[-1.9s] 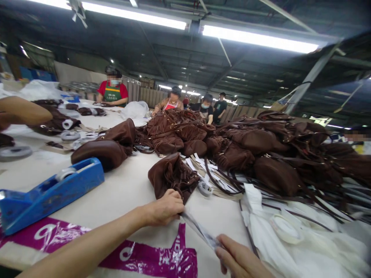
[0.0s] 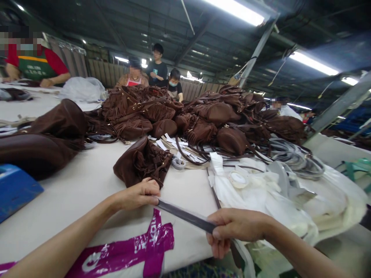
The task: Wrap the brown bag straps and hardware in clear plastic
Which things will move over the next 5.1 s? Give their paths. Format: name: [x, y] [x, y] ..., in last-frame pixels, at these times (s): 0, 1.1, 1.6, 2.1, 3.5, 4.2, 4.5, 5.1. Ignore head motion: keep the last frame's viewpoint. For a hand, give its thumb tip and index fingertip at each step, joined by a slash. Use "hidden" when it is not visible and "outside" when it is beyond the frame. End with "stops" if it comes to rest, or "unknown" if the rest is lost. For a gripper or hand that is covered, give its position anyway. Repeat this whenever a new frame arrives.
brown fringed bucket bag: [143, 163] [130, 151] stops
plastic-sleeved bag strap: [185, 216] [207, 233] [180, 224] [136, 196] [101, 179] [106, 181] [104, 182] [103, 183]
left hand: [161, 200]/[150, 205] [204, 234]/[187, 239] [121, 194]/[104, 208] [86, 164]/[96, 159] [171, 206]/[172, 208] [185, 216]/[183, 217] [184, 218]/[182, 220] [176, 210]/[182, 213]
right hand: [214, 238]/[214, 245] [232, 251]/[223, 263] [275, 258]/[267, 273] [209, 213]/[215, 218] [190, 193]/[181, 197] [191, 195]/[191, 204] [187, 195]/[192, 201] [191, 206]/[192, 215]

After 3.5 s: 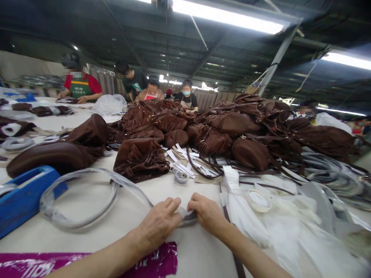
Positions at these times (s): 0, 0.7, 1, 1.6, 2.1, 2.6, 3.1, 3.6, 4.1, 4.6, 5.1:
plastic-sleeved bag strap: [113, 185] [117, 188] [115, 189] [115, 190] [118, 190] [114, 191] [115, 191] [124, 186] [129, 188] [138, 196] [136, 197]
left hand: [176, 222]/[177, 224] [191, 236]/[189, 238] [190, 239]/[187, 241] [181, 228]/[187, 232] [182, 229]/[182, 235] [183, 234]/[188, 237] [182, 230]/[176, 234] [199, 233]/[204, 227] [202, 231]/[204, 231] [204, 234]/[205, 235] [204, 236]/[205, 233]
right hand: [198, 210]/[188, 213] [198, 212]/[197, 223] [194, 212]/[199, 219] [198, 226]/[199, 237] [193, 218]/[197, 225] [192, 232]/[191, 235] [199, 237]/[200, 247] [206, 236]/[211, 247] [210, 234]/[214, 241] [222, 227]/[215, 229] [212, 240]/[209, 238]

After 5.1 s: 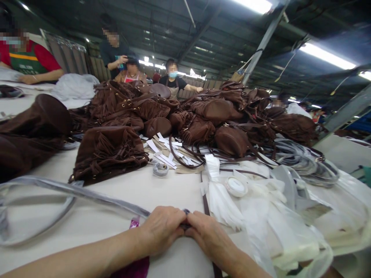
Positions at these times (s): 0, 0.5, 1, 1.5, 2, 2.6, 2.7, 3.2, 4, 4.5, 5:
plastic-sleeved bag strap: [101, 198] [116, 218] [128, 226] [126, 231] [179, 209] [178, 208] [178, 209] [177, 209] [180, 209] stops
left hand: [181, 231]/[182, 227] [176, 227]/[179, 228] [173, 221]/[176, 223] [174, 223]/[176, 223] [171, 219]/[173, 219] [171, 220]/[174, 219] [168, 217]/[172, 217] [169, 216]/[173, 217] [169, 214]/[173, 214] [174, 221]/[174, 221] [177, 225]/[178, 222]
right hand: [189, 233]/[187, 231] [187, 226]/[186, 224] [182, 225]/[182, 223] [180, 225]/[182, 221] [183, 222]/[181, 220] [181, 220]/[183, 218] [182, 219]/[186, 217] [183, 221]/[182, 220] [188, 220]/[189, 218] [180, 224]/[183, 223] [184, 222]/[182, 224]

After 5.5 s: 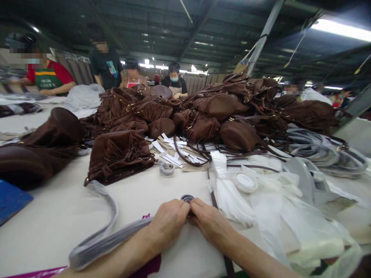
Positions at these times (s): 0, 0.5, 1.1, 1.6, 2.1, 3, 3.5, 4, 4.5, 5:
plastic-sleeved bag strap: [187, 203] [188, 205] [192, 206] [191, 203] [190, 205] [193, 207] [195, 210] [196, 215] [197, 209] [191, 215]
left hand: [184, 217]/[186, 216] [186, 221]/[190, 219] [190, 224]/[191, 222] [190, 217]/[190, 219] [188, 219]/[189, 221] [180, 216]/[189, 217] [174, 222]/[188, 223] [166, 217]/[183, 217] [187, 219]/[192, 219] [181, 219]/[188, 215]
right hand: [193, 219]/[191, 219] [196, 220]/[192, 221] [198, 221]/[194, 221] [200, 222]/[196, 219] [198, 220]/[195, 221] [202, 222]/[204, 224] [202, 229]/[206, 226] [203, 237]/[206, 229] [205, 220]/[198, 219] [201, 224]/[199, 227]

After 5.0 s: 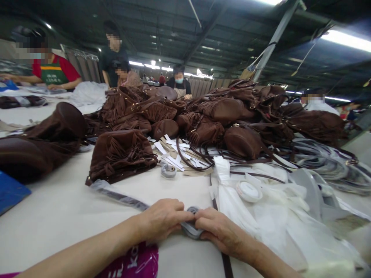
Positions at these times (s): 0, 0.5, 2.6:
brown fringed bucket bag: [122, 156] [122, 156] [121, 165]
plastic-sleeved bag strap: [191, 222] [183, 214] [159, 201]
left hand: [181, 226]/[189, 222] [180, 232]/[179, 225] [154, 212]/[153, 209]
right hand: [202, 232]/[200, 235] [190, 232]/[188, 233] [167, 212]/[160, 211]

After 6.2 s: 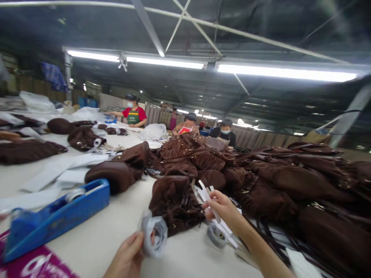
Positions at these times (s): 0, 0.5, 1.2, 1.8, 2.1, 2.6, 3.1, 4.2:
plastic-sleeved bag strap: hidden [150, 242] [143, 252] [142, 255] [141, 255] [142, 260] [146, 275] [143, 261]
white paper strip: [205, 193] [169, 244] [159, 247] [154, 253] [152, 253] [145, 268] hidden hidden
right hand: [205, 199]/[208, 201] [176, 250]/[172, 242] [169, 251]/[165, 253] [165, 253]/[159, 257] [160, 253]/[155, 255] [149, 272]/[155, 271] outside [145, 262]/[146, 255]

